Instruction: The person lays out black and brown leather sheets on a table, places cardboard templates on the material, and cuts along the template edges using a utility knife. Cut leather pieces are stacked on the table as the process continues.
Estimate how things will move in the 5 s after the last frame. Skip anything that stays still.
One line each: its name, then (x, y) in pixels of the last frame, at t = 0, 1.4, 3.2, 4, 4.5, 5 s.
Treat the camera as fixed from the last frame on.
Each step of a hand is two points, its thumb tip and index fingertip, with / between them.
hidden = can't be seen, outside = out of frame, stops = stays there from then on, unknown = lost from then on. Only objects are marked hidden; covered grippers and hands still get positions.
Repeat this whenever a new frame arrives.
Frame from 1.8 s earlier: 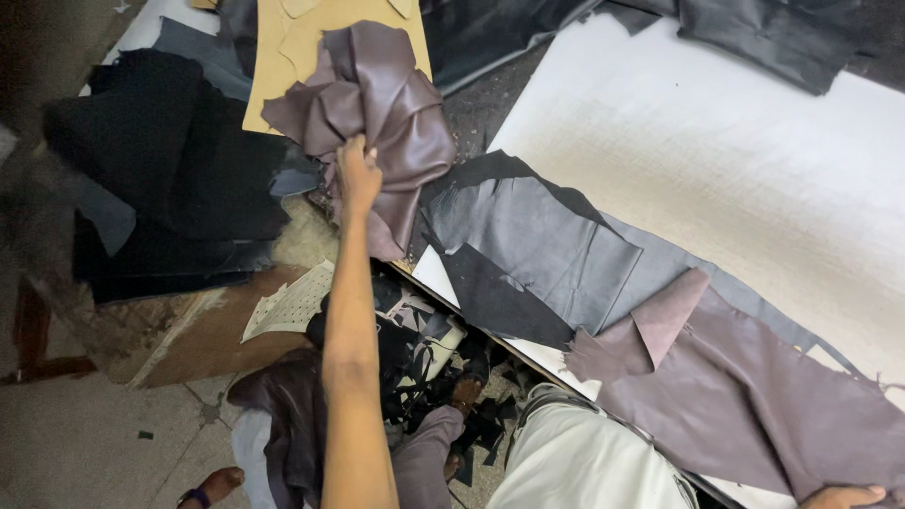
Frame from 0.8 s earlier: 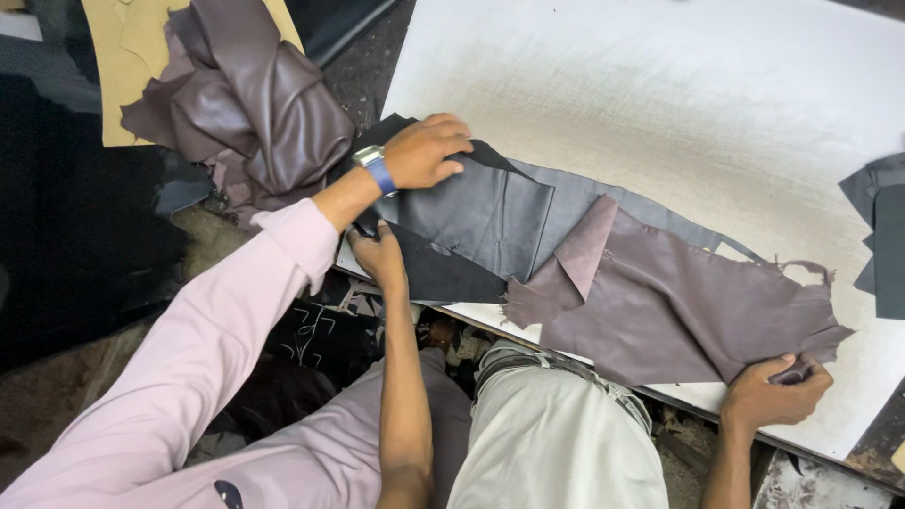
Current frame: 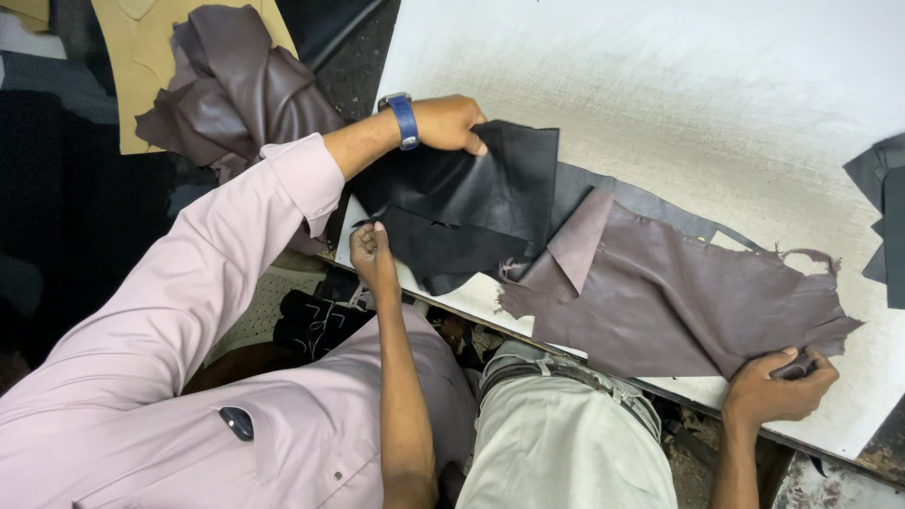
ragged brown leather sheet: (679, 297) (615, 294) (670, 186) (685, 231) (685, 231) (663, 229)
short wide cardboard template: hidden hidden (636, 271) (602, 358) (664, 394) outside
left hand: (482, 158)/(480, 150) (521, 191)/(524, 197) (587, 287)/(559, 251) (598, 371)/(600, 353) (631, 400)/(628, 405) (539, 273)/(525, 268)
right hand: (787, 364)/(799, 359) (750, 353)/(744, 341) (805, 182)/(841, 145) (784, 348)/(818, 328) (687, 394)/(681, 366) outside

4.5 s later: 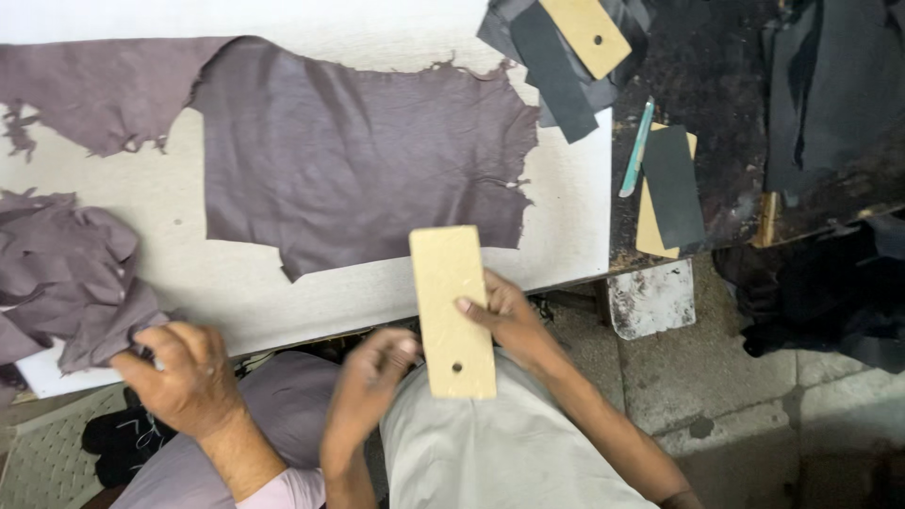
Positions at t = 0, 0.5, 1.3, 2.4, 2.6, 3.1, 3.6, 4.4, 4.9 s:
ragged brown leather sheet: (361, 158) (380, 160) (406, 177) (383, 149) stops
short wide cardboard template: (452, 311) (690, 182) stops
left hand: (414, 343)/(423, 343) (293, 265)/(279, 267) (363, 262)/(345, 238) (650, 105)/(654, 76) outside outside outside outside outside
right hand: (459, 304)/(450, 280) (625, 191)/(632, 174) (527, 211)/(541, 210) outside outside outside outside outside outside

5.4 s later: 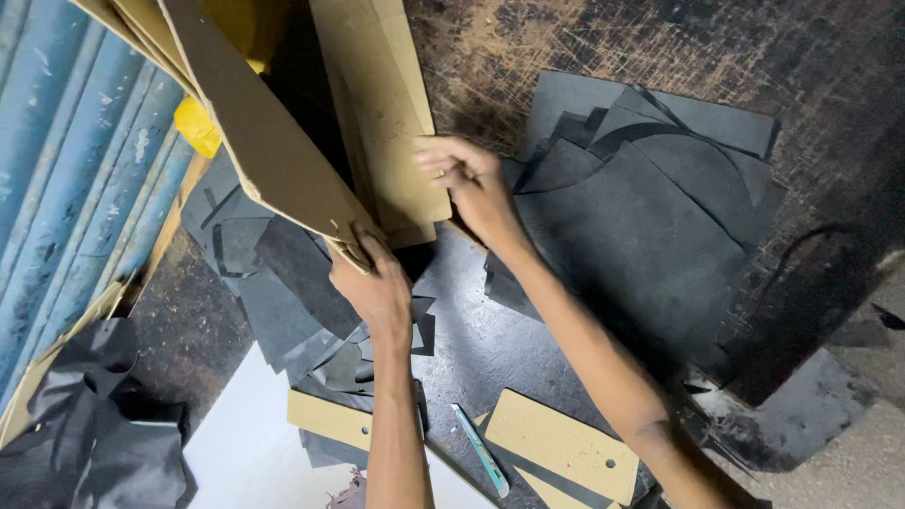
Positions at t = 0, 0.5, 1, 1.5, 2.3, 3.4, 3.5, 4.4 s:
stack of large cardboard patterns: (262, 134) (271, 136) (377, 89) (393, 278) hidden hidden hidden hidden
long narrow cardboard template: (396, 120) (394, 113) (557, 153) (543, 355) outside outside outside outside
teal utility knife: (481, 450) (481, 450) (481, 450) (481, 450) (481, 450) (492, 386) (496, 388) outside
left hand: (360, 226)/(361, 226) (375, 227)/(349, 200) (445, 192)/(396, 159) (453, 383)/(435, 359) outside outside outside outside
right hand: (440, 163)/(418, 145) (408, 192)/(434, 139) (595, 202)/(596, 188) (555, 358)/(555, 347) (460, 499)/(444, 490) (521, 387)/(518, 373) (530, 392)/(519, 376) outside

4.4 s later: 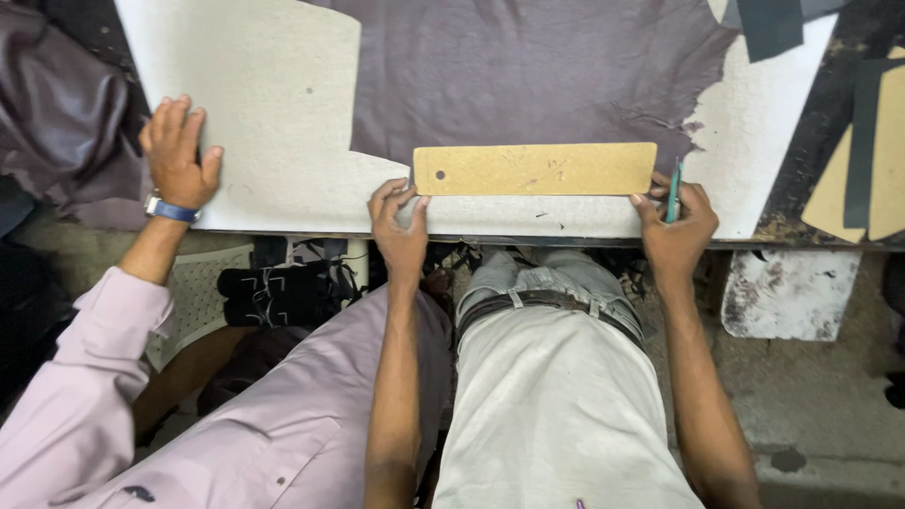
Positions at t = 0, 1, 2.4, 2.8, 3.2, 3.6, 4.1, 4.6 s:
teal utility knife: (673, 192) (505, 159) (661, 168) (684, 199) (537, 250) (421, 188) (420, 171) hidden
left hand: (427, 199)/(419, 188) (534, 230)/(500, 168) (598, 237)/(622, 173) (587, 226)/(602, 174) (301, 141)/(277, 99) (230, 137)/(213, 100) (229, 151)/(215, 112) (229, 149)/(216, 116)
right hand: (635, 198)/(649, 184) (528, 176)/(511, 148) (650, 197)/(657, 176) (675, 221)/(676, 204) (553, 267)/(540, 250) (424, 187)/(427, 163) (433, 198)/(439, 175) (477, 215)/(451, 197)

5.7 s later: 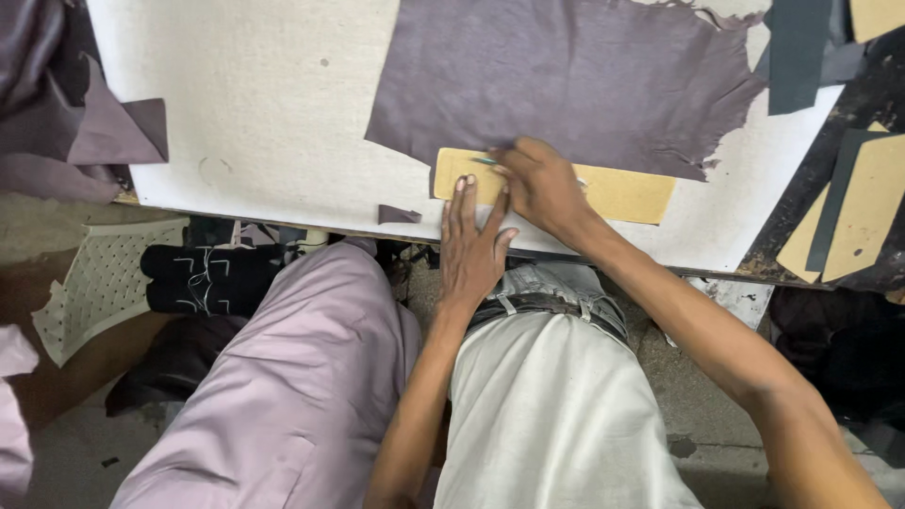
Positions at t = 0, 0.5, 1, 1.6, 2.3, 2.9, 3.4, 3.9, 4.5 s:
long narrow cardboard template: (554, 185) (554, 185) (554, 185) (559, 196) (477, 235) (534, 143) (529, 136) (515, 132) (515, 128)
teal utility knife: (489, 163) (509, 156) (689, 199) (641, 209) (604, 238) (675, 187) (660, 203) (641, 190) (630, 188)
rectangular brown leather strip: hidden hidden hidden (551, 177) (475, 211) (260, 65) (235, 47) stops
left hand: (511, 229)/(501, 194) (522, 234)/(513, 206) (535, 213)/(545, 167) (543, 212)/(549, 176) (395, 234)/(392, 224) (137, 77)/(142, 85) (399, 160)/(393, 107) (391, 154)/(393, 113) (382, 149)/(384, 114)
right hand: (517, 174)/(500, 155) (485, 172)/(466, 143) (689, 206)/(684, 194) (607, 212)/(625, 202) (570, 224)/(569, 222) (640, 166)/(653, 162) (628, 167)/(642, 172) (603, 171)/(625, 167) (601, 178)/(613, 167)

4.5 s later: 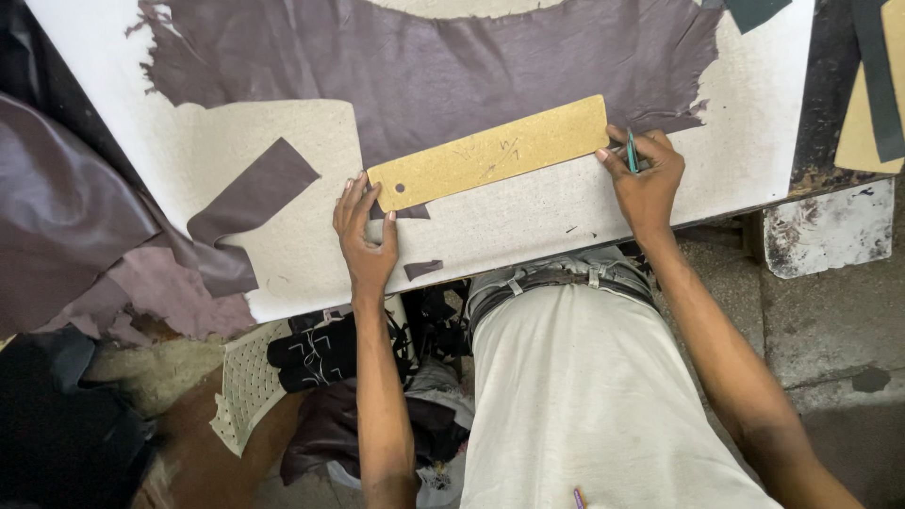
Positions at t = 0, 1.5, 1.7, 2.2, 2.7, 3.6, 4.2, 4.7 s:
teal utility knife: (631, 153) (588, 139) (452, 158) (453, 151) (688, 93) (591, 216) (498, 216) (427, 215)
left hand: (391, 214)/(381, 186) (428, 213)/(406, 181) (474, 216)/(437, 179) (492, 217)/(476, 194) (481, 200)/(460, 160) (464, 180)/(505, 141) (485, 151)/(481, 139) (482, 157)/(519, 127)
right hand: (598, 155)/(606, 140) (580, 148)/(578, 122) (476, 171)/(449, 144) (434, 174)/(407, 150) (657, 117)/(629, 86) (582, 233)/(579, 217) (397, 209)/(390, 193) (458, 239)/(429, 212)

